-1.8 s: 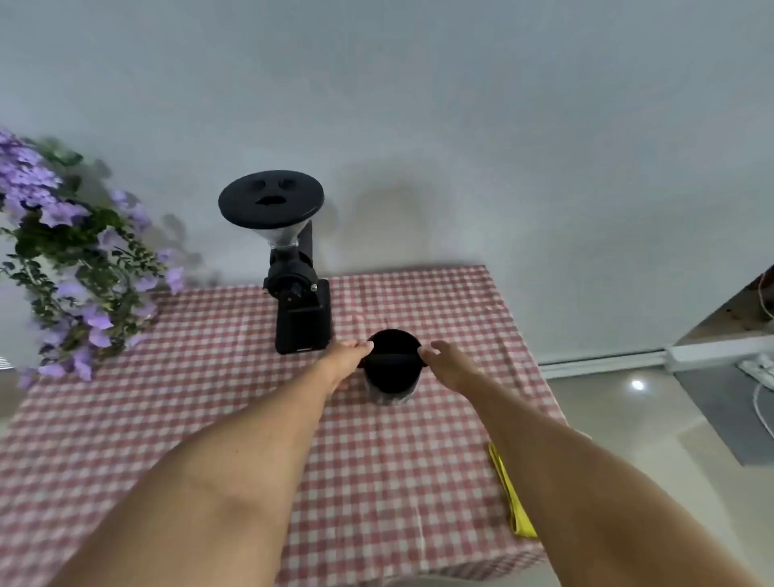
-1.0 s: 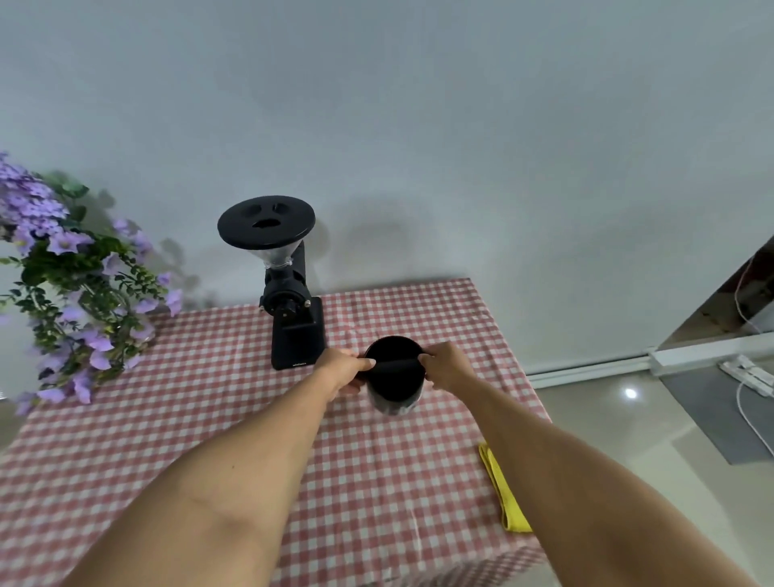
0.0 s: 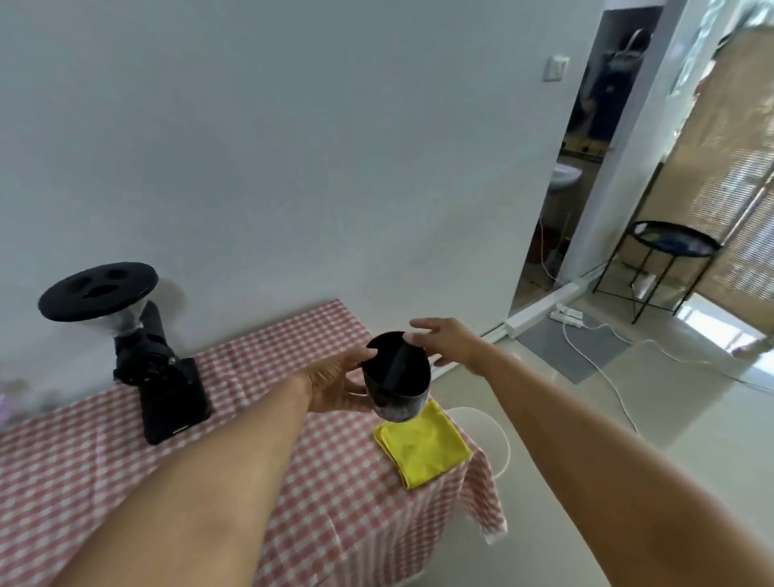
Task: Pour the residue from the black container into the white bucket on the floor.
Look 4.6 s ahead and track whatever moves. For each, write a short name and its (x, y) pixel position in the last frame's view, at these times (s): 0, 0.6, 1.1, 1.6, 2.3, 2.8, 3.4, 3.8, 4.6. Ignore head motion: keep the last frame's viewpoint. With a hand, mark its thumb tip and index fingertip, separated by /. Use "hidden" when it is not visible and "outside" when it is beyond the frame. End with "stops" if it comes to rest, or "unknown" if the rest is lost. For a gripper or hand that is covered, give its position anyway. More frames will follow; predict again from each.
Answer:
black container with crossbar: (397, 376) (496, 343) (512, 333) (506, 354) (493, 401) (482, 423) (475, 431) (472, 432) (469, 432)
left hand: (384, 360)/(386, 362) (498, 332)/(481, 343) (512, 321)/(500, 332) (501, 345)/(497, 349) (492, 396)/(480, 394) (480, 418)/(471, 413) (477, 429)/(464, 419) (482, 434)/(466, 420) (482, 448)/(466, 424)
right hand: (406, 336)/(409, 325) (516, 340)/(508, 343) (528, 331)/(521, 332) (517, 352)/(510, 352) (500, 397)/(493, 396) (489, 420)/(483, 418) (502, 427)/(500, 418) (503, 440)/(495, 419) (504, 440)/(497, 420)

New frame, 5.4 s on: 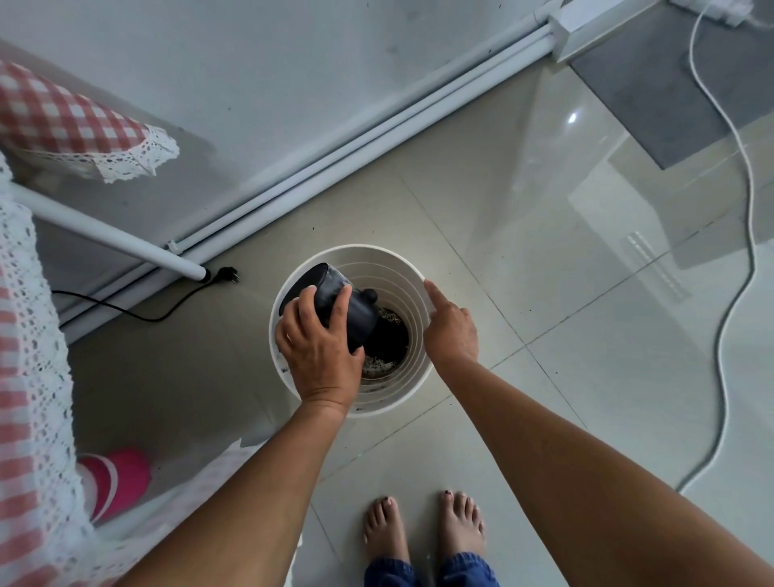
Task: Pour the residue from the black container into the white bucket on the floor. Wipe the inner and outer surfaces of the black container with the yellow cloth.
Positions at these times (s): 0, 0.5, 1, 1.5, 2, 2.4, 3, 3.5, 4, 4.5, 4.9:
black container with crossbar: (334, 304) (329, 319) (324, 278) hidden hidden hidden hidden hidden hidden hidden hidden
left hand: (360, 353)/(340, 290) (337, 312)/(308, 293) (260, 243)/(307, 263) unknown
right hand: (439, 320)/(431, 274) (440, 320)/(438, 278) (365, 228)/(369, 216) unknown

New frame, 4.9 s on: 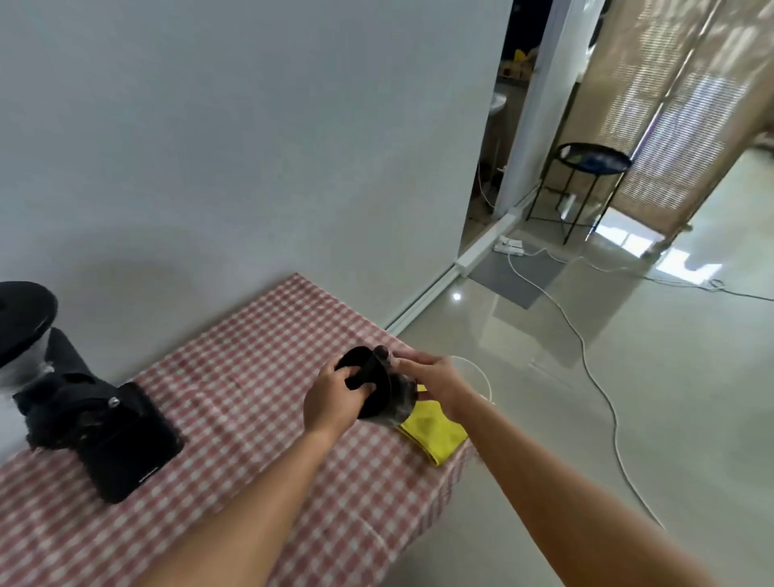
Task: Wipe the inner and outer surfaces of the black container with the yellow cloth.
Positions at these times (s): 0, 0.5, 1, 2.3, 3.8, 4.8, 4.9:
black container with crossbar: (380, 386) (374, 408) (357, 417) (361, 355) (359, 344) (366, 344) (377, 349)
yellow cloth: (434, 426) (435, 413) (425, 416) (390, 335) (383, 327) (384, 312) (395, 316)
left hand: (371, 382)/(360, 368) (364, 403)/(356, 393) (348, 412)/(338, 406) (351, 352)/(341, 344) (356, 337)/(344, 333) (362, 343)/(342, 323) (371, 350)/(354, 325)
right hand: (391, 364)/(390, 357) (439, 401)/(454, 376) (446, 399)/(443, 377) (388, 365)/(383, 327) (384, 340)/(377, 301) (383, 317)/(370, 305) (392, 299)/(380, 331)

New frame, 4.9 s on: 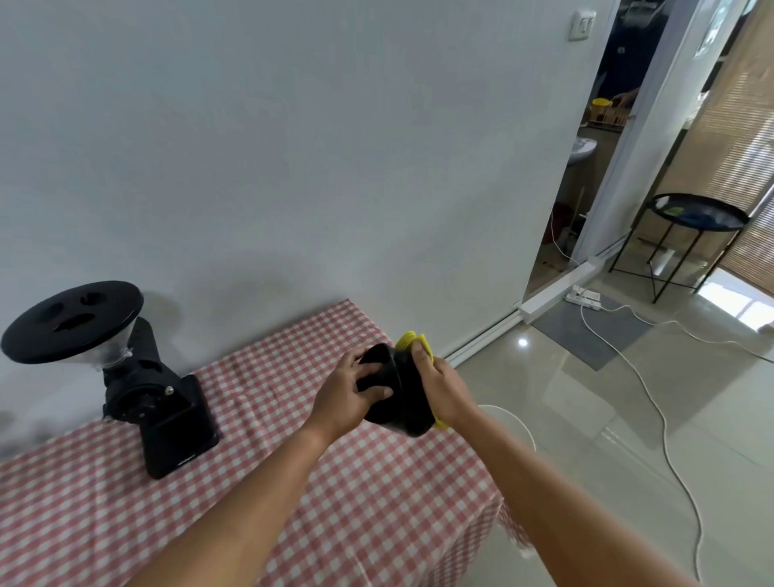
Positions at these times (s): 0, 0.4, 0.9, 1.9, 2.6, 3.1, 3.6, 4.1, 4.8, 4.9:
black container with crossbar: (397, 387) (404, 395) (393, 381) (400, 357) (401, 353) (405, 346) (412, 363) (406, 372) (405, 361) (404, 365)
yellow cloth: (421, 357) (421, 355) (423, 359) (434, 373) (432, 361) (438, 339) (447, 361) (430, 341) (436, 349) (433, 342)
left hand: (389, 387)/(379, 360) (396, 390)/(388, 368) (390, 377)/(378, 361) (382, 355)/(373, 345) (401, 336)/(393, 345) (392, 335)/(396, 344) (395, 347)/(400, 359) (395, 350)/(403, 358) (387, 352)/(398, 354) (388, 354)/(398, 358)
right hand: (414, 341)/(401, 370) (416, 340)/(404, 374) (418, 361)/(416, 339) (400, 374)/(434, 347) (420, 383)/(429, 341) (426, 370)/(421, 329) (441, 334)/(429, 330) (422, 355)/(412, 326) (427, 347)/(418, 330) (416, 357)/(411, 325)

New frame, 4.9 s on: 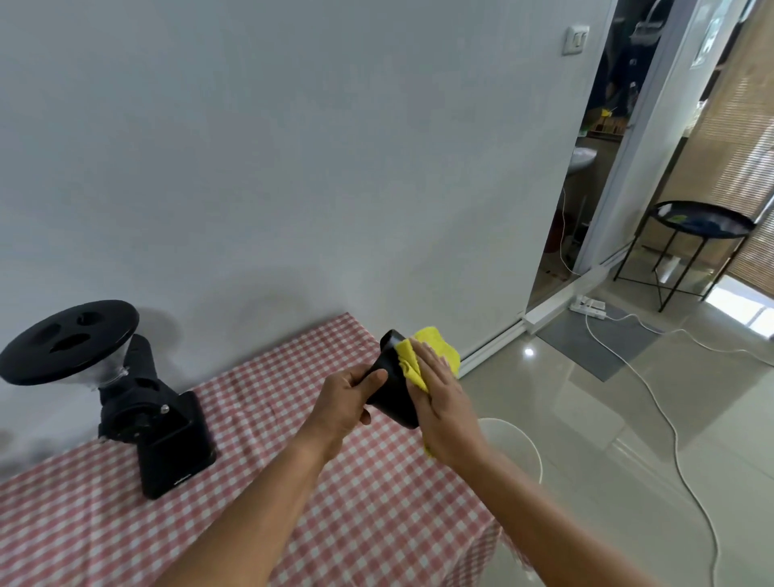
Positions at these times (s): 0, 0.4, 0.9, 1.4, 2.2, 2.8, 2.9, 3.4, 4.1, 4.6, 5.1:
black container with crossbar: (398, 382) (407, 368) (407, 374) (408, 373) (427, 394) (414, 383) (413, 384) (415, 391) (426, 396) (422, 382) (428, 378)
yellow cloth: (427, 358) (441, 370) (438, 359) (433, 347) (443, 355) (429, 351) (423, 356) (416, 357) (451, 347) (446, 348) (455, 349)
left hand: (382, 371)/(393, 375) (387, 374)/(398, 364) (397, 385)/(400, 365) (399, 383)/(407, 366) (403, 404)/(415, 391) (401, 392)/(412, 376) (402, 390)/(413, 375) (411, 396)/(419, 382) (413, 415)/(421, 395) (419, 407)/(407, 343) (425, 412)/(420, 344)
right hand: (410, 375)/(405, 341) (439, 344)/(427, 339) (434, 370)/(439, 340) (432, 354)/(434, 327) (437, 344)/(423, 361) (430, 355)/(417, 341) (429, 367)/(417, 350) (425, 369)/(414, 358) (453, 328)/(436, 339) (445, 335)/(424, 345) (454, 333)/(433, 341)

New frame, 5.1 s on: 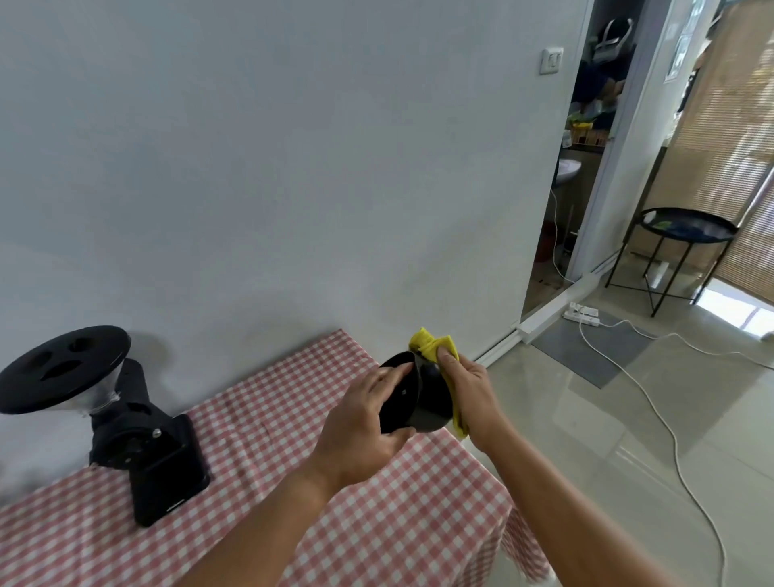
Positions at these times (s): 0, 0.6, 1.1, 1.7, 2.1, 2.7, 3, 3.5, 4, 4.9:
black container with crossbar: (416, 392) (411, 393) (399, 391) (392, 402) (395, 399) (393, 401) (404, 417) (400, 415) (386, 400) (391, 395)
yellow cloth: (441, 362) (452, 407) (446, 375) (411, 357) (417, 356) (407, 360) (415, 370) (421, 369) (423, 362) (438, 395)
left hand: (414, 427)/(407, 359) (390, 420)/(403, 371) (406, 381)/(362, 345) (397, 390)/(382, 370) (399, 389)/(380, 352) (397, 393)/(383, 346) (399, 412)/(389, 361) (387, 410)/(379, 367) (379, 391)/(368, 354) (384, 388)/(353, 345)
right hand: (439, 347)/(420, 355) (434, 375)/(434, 376) (417, 382)/(428, 366) (421, 363)/(409, 338) (425, 363)/(414, 340) (412, 364)/(394, 347) (413, 362)/(401, 379) (421, 361)/(407, 377) (423, 355)/(401, 356) (405, 384)/(405, 376)

